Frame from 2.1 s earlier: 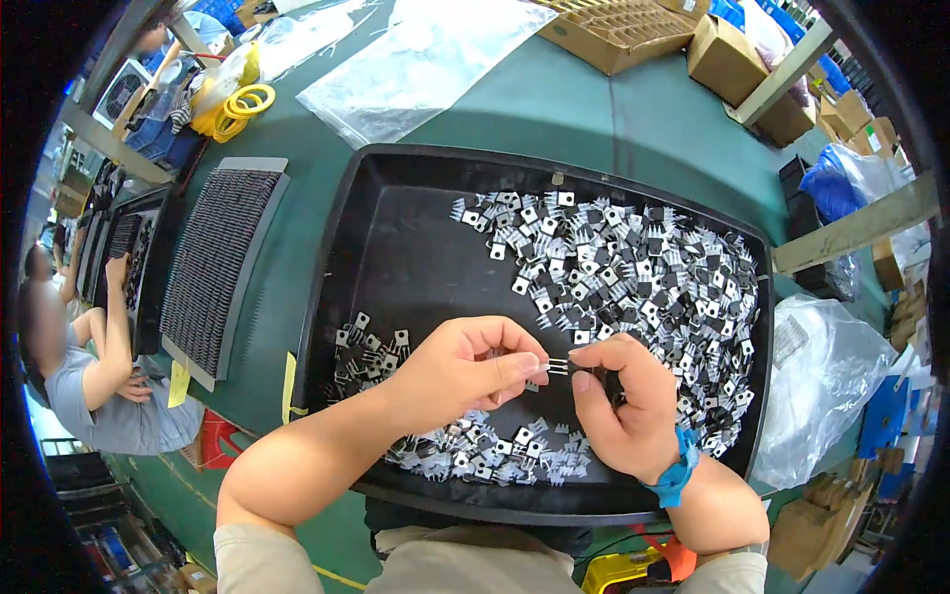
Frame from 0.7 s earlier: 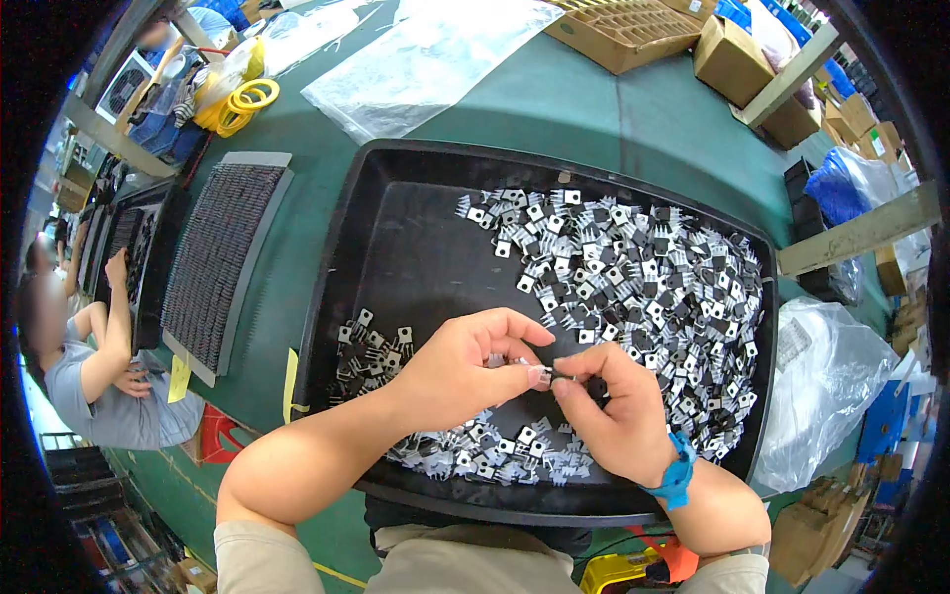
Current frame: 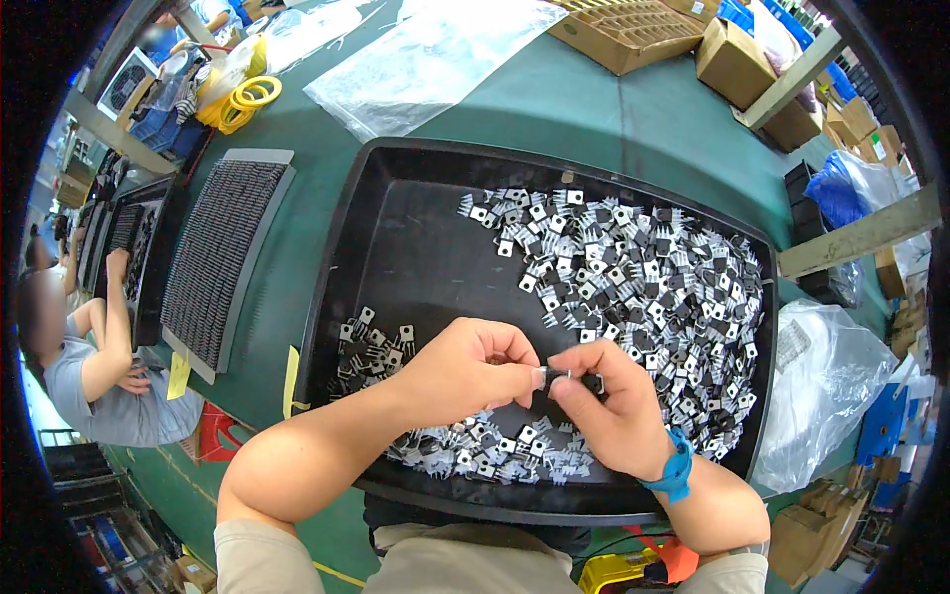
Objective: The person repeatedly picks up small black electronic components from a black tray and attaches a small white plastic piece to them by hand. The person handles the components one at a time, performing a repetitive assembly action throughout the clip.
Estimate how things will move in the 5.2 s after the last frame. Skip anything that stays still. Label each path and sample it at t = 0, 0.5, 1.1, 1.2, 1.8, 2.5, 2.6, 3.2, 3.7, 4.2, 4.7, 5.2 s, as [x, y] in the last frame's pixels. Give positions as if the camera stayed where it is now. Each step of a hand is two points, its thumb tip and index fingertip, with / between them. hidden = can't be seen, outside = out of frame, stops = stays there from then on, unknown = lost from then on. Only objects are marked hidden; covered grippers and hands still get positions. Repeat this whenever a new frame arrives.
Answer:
black three-pin transistor: hidden hidden hidden hidden [578, 367] [557, 379] [555, 380] [565, 366] [555, 373] [606, 314] hidden hidden
handful of white plastic sleeves: [497, 359] [509, 344] [499, 355] [504, 354] [514, 346] [514, 360] [514, 361] [506, 368] [499, 374] [483, 345] [521, 349] [544, 352]
left hand: [542, 379]/[536, 383] [522, 335]/[538, 326] [521, 330]/[543, 330] [524, 339]/[543, 331] [535, 359]/[551, 338] [536, 380]/[558, 351] [535, 380]/[557, 350] [540, 368]/[536, 373] [528, 348]/[531, 365] [505, 312]/[513, 333] [531, 278]/[547, 323] [544, 292]/[585, 302]
right hand: [561, 383]/[560, 369] [553, 395]/[547, 387] [541, 446]/[548, 431] [542, 438]/[546, 424] [582, 376]/[579, 361] [562, 389]/[559, 373] [559, 392]/[554, 376] [566, 375]/[567, 361] [557, 383]/[553, 357] [608, 332]/[615, 300] [586, 381]/[592, 344] [560, 367]/[568, 337]

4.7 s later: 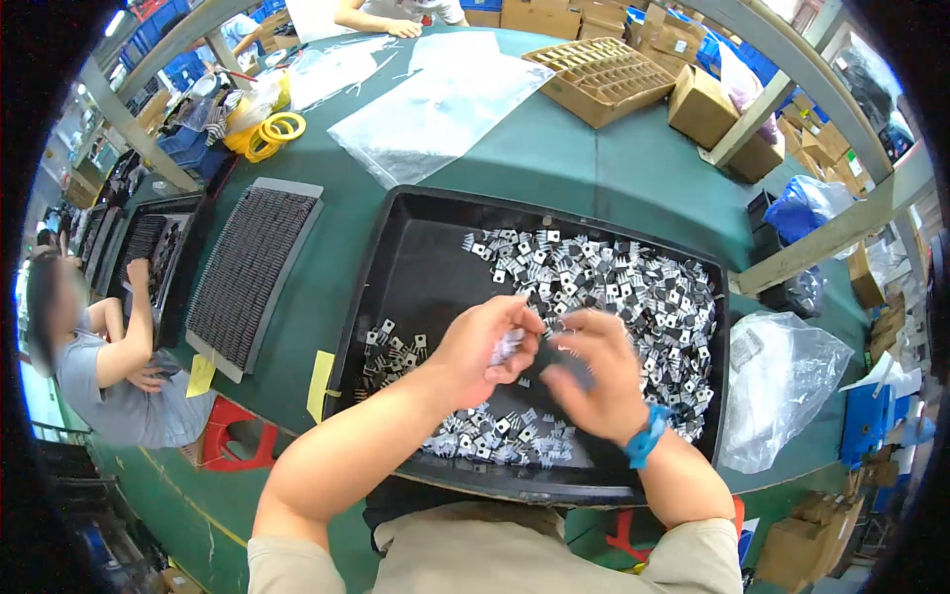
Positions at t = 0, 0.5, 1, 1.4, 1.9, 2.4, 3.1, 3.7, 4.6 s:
black three-pin transistor: hidden hidden hidden hidden hidden hidden hidden [497, 401] [549, 380]
handful of white plastic sleeves: [506, 346] [524, 351] [462, 348] [440, 352] [458, 359] [460, 382] [401, 321] [471, 326] [492, 353]
left hand: [512, 294]/[525, 327] [523, 307]/[555, 313] [468, 309]/[482, 328] [452, 320]/[465, 331] [475, 331]/[483, 342] [475, 335]/[487, 366] [407, 279]/[422, 302] [489, 308]/[501, 298] [522, 362]/[527, 363]
right hand: [556, 370]/[557, 338] [535, 359]/[540, 335] [526, 408]/[518, 399] [569, 456]/[547, 413] [546, 442]/[544, 430] [472, 399]/[468, 381] [473, 447]/[439, 424] [514, 416]/[503, 399] [553, 392]/[537, 362]

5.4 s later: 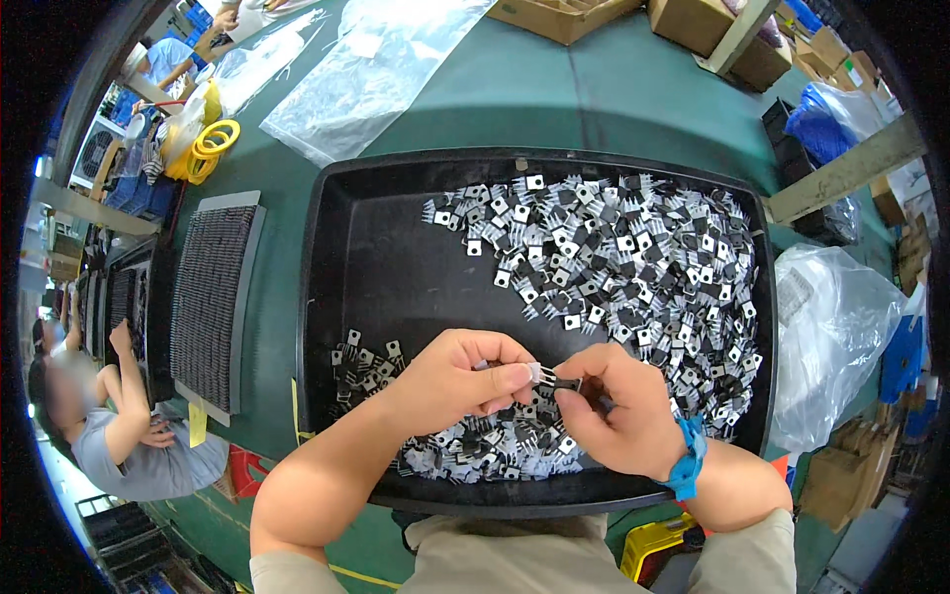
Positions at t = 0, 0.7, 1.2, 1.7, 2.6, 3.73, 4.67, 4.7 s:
handful of white plastic sleeves: [484, 365] [495, 374] [495, 370] [480, 370] [486, 342] [491, 373] [487, 327] [487, 327]
left hand: [526, 371]/[535, 377] [535, 394]/[532, 393] [531, 392]/[527, 395] [507, 354]/[523, 345] [515, 340]/[526, 335] [522, 354]/[534, 354] [505, 338]/[519, 320] [506, 337]/[521, 318]
right hand: [562, 399]/[564, 373] [550, 400]/[554, 363] [547, 399]/[543, 361] [566, 378]/[556, 366] [556, 389]/[557, 359] [560, 385]/[554, 357] [545, 402]/[536, 387] [544, 409]/[535, 395]

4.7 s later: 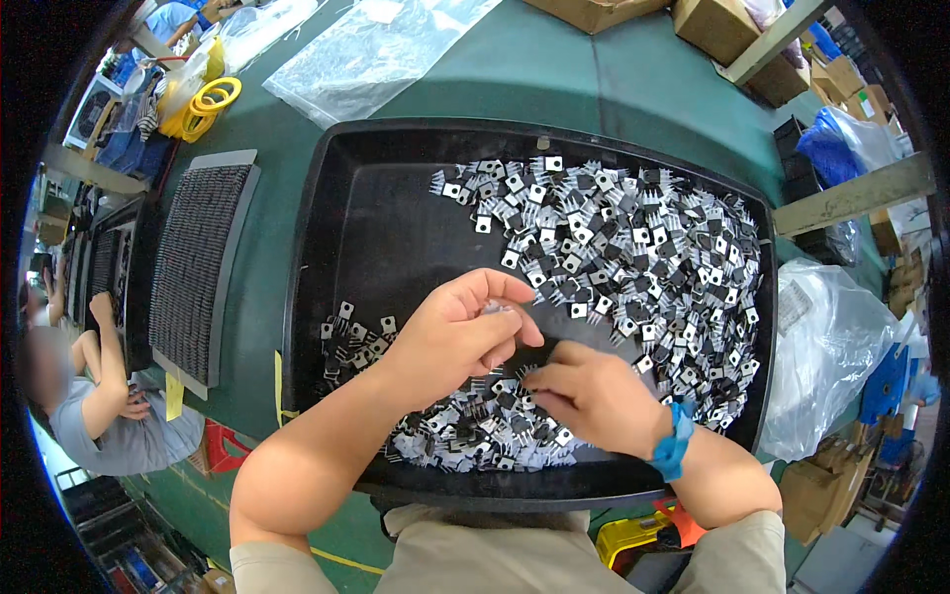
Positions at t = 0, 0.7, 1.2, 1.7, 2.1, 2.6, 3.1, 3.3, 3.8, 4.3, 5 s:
black three-pin transistor: hidden [575, 356] [574, 360] [570, 358] [571, 358] [554, 369] [555, 363] [562, 358] hidden hidden hidden
handful of white plastic sleeves: [493, 309] [509, 330] [498, 359] [512, 372] [508, 374] [497, 351] [498, 334] [499, 327] [491, 313] [493, 315] [492, 350]
left hand: [513, 320]/[528, 301] [527, 333]/[543, 324] [528, 337]/[540, 347] [533, 349]/[536, 360] [537, 353]/[540, 365] [536, 367]/[531, 371] [531, 361]/[534, 358] [510, 347]/[529, 320] [518, 329]/[524, 306] [523, 329]/[530, 312] [530, 344]/[534, 347]
right hand: [544, 399]/[535, 384] [573, 370]/[577, 351] [573, 374]/[581, 353] [570, 374]/[575, 354] [572, 372]/[575, 353] [557, 381]/[558, 362] [570, 337]/[552, 349] [573, 332]/[559, 349] [552, 380]/[551, 373] [552, 430]/[552, 416] [570, 383]/[572, 357]

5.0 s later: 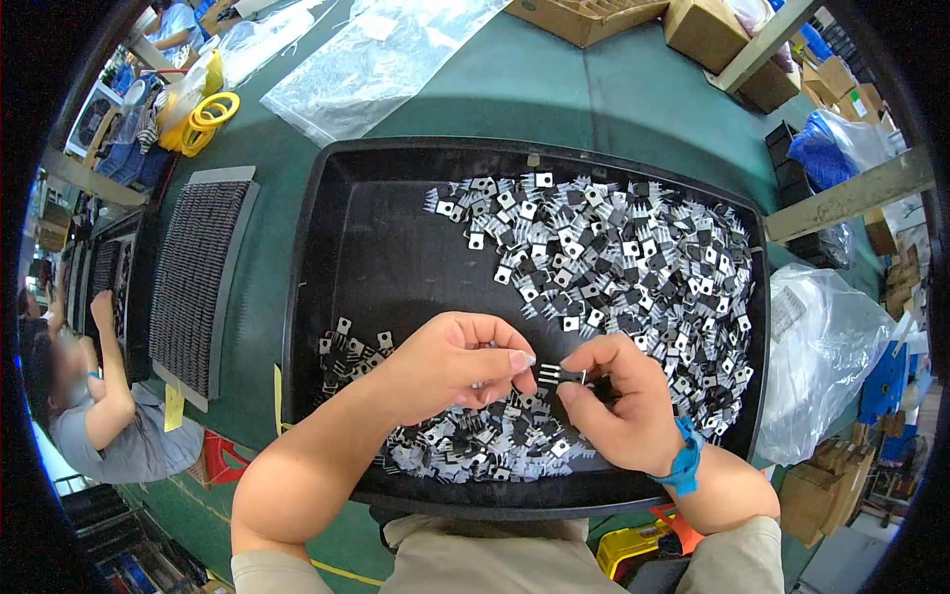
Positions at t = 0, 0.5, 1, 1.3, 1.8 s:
black three-pin transistor: [567, 376] [560, 382] [554, 383] [544, 387] [539, 385]
handful of white plastic sleeves: [485, 364] [482, 385] [489, 359] [491, 367] [496, 369]
left hand: [522, 358]/[527, 360] [525, 360]/[526, 370] [529, 374]/[529, 380] [532, 386]/[528, 391] [528, 383]/[530, 384]
right hand: [562, 395]/[564, 370] [560, 395]/[564, 372] [556, 396]/[556, 374] [549, 400]/[545, 379] [547, 381]/[543, 373]

